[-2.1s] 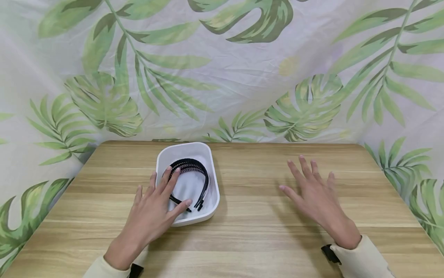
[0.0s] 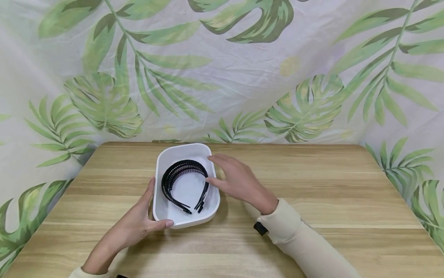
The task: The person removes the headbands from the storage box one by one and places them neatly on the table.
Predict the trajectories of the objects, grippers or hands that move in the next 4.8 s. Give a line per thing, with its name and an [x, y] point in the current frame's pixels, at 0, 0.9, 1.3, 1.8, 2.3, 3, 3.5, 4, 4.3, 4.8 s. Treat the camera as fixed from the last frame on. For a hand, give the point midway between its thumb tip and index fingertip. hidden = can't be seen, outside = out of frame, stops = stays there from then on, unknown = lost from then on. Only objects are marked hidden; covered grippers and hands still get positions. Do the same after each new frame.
right hand: [200, 168] [188, 161] [185, 159] [182, 159] stops

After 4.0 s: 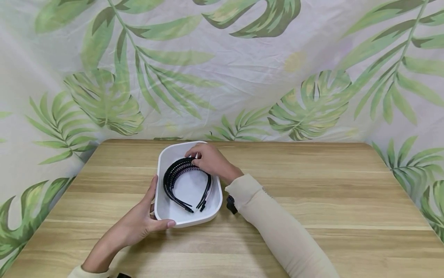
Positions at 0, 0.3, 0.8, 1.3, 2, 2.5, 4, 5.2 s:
thin black toothed headband: [187, 158] [187, 159] [186, 159] [186, 156] [190, 150] [198, 144] [228, 134] [243, 139]
right hand: [182, 159] [181, 159] [182, 159] [184, 157] [189, 151] [197, 145] [229, 136] [244, 141]

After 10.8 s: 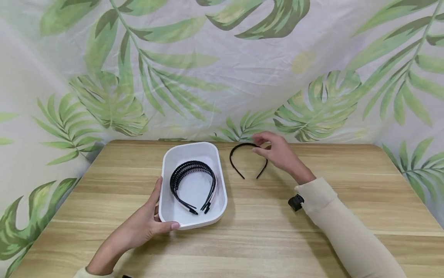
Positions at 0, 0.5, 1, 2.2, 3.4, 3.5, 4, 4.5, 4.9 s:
right hand: [243, 144] [235, 150] [223, 156] [201, 159] [191, 157] stops

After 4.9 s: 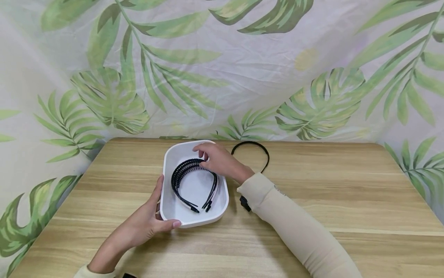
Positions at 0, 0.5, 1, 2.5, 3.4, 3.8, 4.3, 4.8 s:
black wavy comb headband: [194, 160] [193, 160] [194, 159] [196, 153] [219, 146] [233, 147] [246, 153] [251, 163]
right hand: [189, 157] [189, 157] [190, 157] [194, 152] [217, 146] [231, 148] [245, 155] [252, 165]

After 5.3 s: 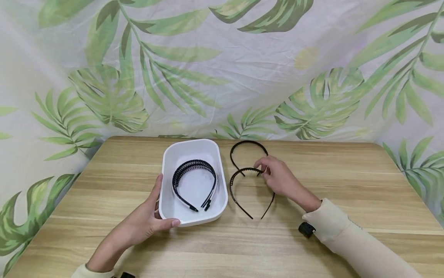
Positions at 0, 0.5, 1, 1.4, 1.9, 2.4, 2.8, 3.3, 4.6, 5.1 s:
black wavy comb headband: [249, 169] [249, 174] [248, 176] [248, 177] [249, 178] [244, 179] stops
right hand: [251, 170] [251, 175] [250, 177] [249, 178] [249, 179] [249, 177] [247, 168] [238, 163] [202, 157] [193, 155]

